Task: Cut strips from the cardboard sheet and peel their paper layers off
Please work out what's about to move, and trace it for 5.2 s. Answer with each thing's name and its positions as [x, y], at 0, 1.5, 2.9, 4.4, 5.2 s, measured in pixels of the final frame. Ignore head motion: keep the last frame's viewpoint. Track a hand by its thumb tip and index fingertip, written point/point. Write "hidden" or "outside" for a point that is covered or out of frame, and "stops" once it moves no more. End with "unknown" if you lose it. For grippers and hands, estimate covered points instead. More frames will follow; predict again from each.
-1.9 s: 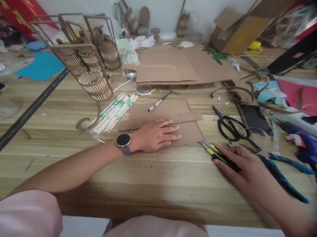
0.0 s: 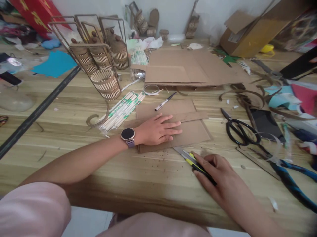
yellow and black utility knife: [196, 165] [161, 163] [171, 173] stops
narrow cardboard strip: hidden hidden [178, 143] [158, 119] [164, 128]
left hand: [172, 140]/[181, 132] [173, 135]/[180, 129] [168, 146]/[179, 128] [174, 138]/[176, 146] [175, 144]/[176, 154]
right hand: [197, 168]/[191, 153] [167, 166]/[159, 155] [207, 140]/[212, 120] [173, 162]/[161, 156] [171, 168]/[165, 170]

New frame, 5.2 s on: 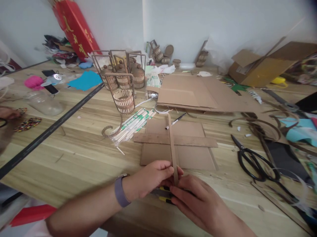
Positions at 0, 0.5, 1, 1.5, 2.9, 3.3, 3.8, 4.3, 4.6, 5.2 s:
narrow cardboard strip: [173, 149] [164, 144] [166, 143] [168, 143] [172, 128] [174, 130] [184, 133] [180, 125] [181, 122] [188, 130]
left hand: [183, 168]/[183, 178] [181, 168]/[180, 163] [178, 165]/[177, 160] [184, 176]/[176, 170] [184, 178]/[176, 175] [187, 179]/[177, 174] [184, 180]/[178, 167] [180, 185]/[176, 183] [175, 187]/[175, 183] [173, 185]/[176, 182]
right hand: [177, 194]/[171, 195] [180, 183]/[181, 181] [179, 179]/[176, 176] [184, 181]/[177, 181] [179, 180]/[178, 185] [178, 183]/[182, 189] [180, 184]/[185, 193] [183, 185]/[185, 192] [182, 185]/[182, 192] [181, 185]/[181, 192]

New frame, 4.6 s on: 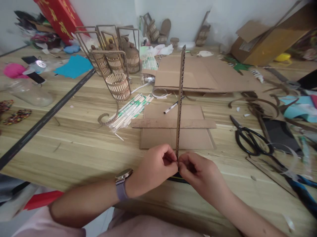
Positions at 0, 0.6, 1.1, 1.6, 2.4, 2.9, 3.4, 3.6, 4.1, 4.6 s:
narrow cardboard strip: [180, 104] [188, 111] [165, 119] [162, 121] [159, 122] [157, 123] [160, 123] [161, 124] [165, 124] [160, 128]
left hand: [174, 166]/[174, 163] [172, 164]/[176, 162] [174, 161]/[172, 155] [174, 162]/[170, 153] [170, 159]/[168, 154] [172, 161]/[169, 158] [173, 162]/[171, 157] [175, 163]/[173, 152] [172, 164]/[171, 152] [175, 163]/[172, 153]
right hand: [181, 164]/[181, 170] [180, 164]/[180, 170] [182, 158]/[178, 162] [181, 157]/[177, 163] [179, 160]/[174, 158] [180, 161]/[175, 162] [181, 162]/[177, 164] [181, 161]/[177, 162] [179, 163]/[175, 163] [182, 160]/[178, 165]

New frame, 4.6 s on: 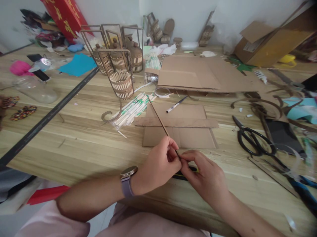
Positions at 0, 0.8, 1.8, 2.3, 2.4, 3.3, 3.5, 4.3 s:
narrow cardboard strip: [163, 126] [170, 128] [180, 124] [178, 128] [178, 128] [191, 129] [195, 127] [193, 124]
left hand: [177, 161]/[175, 151] [182, 158]/[179, 151] [180, 156]/[177, 161] [181, 157]/[177, 161] [182, 157]/[178, 161] [176, 157]/[177, 164] [178, 157]/[180, 162] [178, 155]/[181, 165]
right hand: [185, 158]/[181, 162] [190, 154]/[187, 158] [190, 153]/[185, 156] [189, 155]/[184, 156] [190, 154]/[184, 155] [185, 154]/[183, 158] [186, 153]/[184, 158] [188, 156]/[184, 157]

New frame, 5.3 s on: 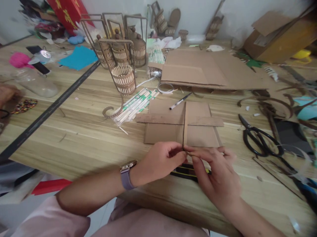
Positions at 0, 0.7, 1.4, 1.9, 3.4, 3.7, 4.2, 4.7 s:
narrow cardboard strip: [186, 128] [193, 121] [199, 122] [201, 125] [194, 122] [191, 124] [190, 127] [185, 125]
left hand: [184, 153]/[187, 161] [183, 151]/[186, 159] [186, 151]/[189, 161] [182, 154]/[185, 162] [189, 151]/[188, 162] [188, 152]/[189, 162] [189, 154]/[189, 165] [190, 151]/[194, 160]
right hand: [195, 155]/[191, 158] [187, 156]/[182, 155] [191, 155]/[187, 155] [188, 156]/[186, 157] [194, 155]/[192, 154] [190, 155]/[187, 155] [192, 156]/[189, 158] [191, 156]/[190, 158]

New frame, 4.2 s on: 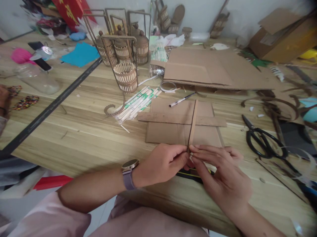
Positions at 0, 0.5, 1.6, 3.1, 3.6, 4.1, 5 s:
narrow cardboard strip: [193, 126] [187, 125] [181, 130] [193, 124] [184, 129] [186, 130] [189, 129]
left hand: [191, 153]/[190, 165] [193, 151]/[196, 160] [188, 160]/[191, 164] [187, 153]/[183, 167] [190, 151]/[186, 164] [184, 152]/[186, 164] [184, 151]/[181, 166]
right hand: [194, 156]/[192, 158] [194, 156]/[192, 157] [195, 156]/[194, 158] [195, 155]/[193, 156] [195, 155]/[190, 154] [191, 156]/[186, 153] [199, 153]/[196, 151]

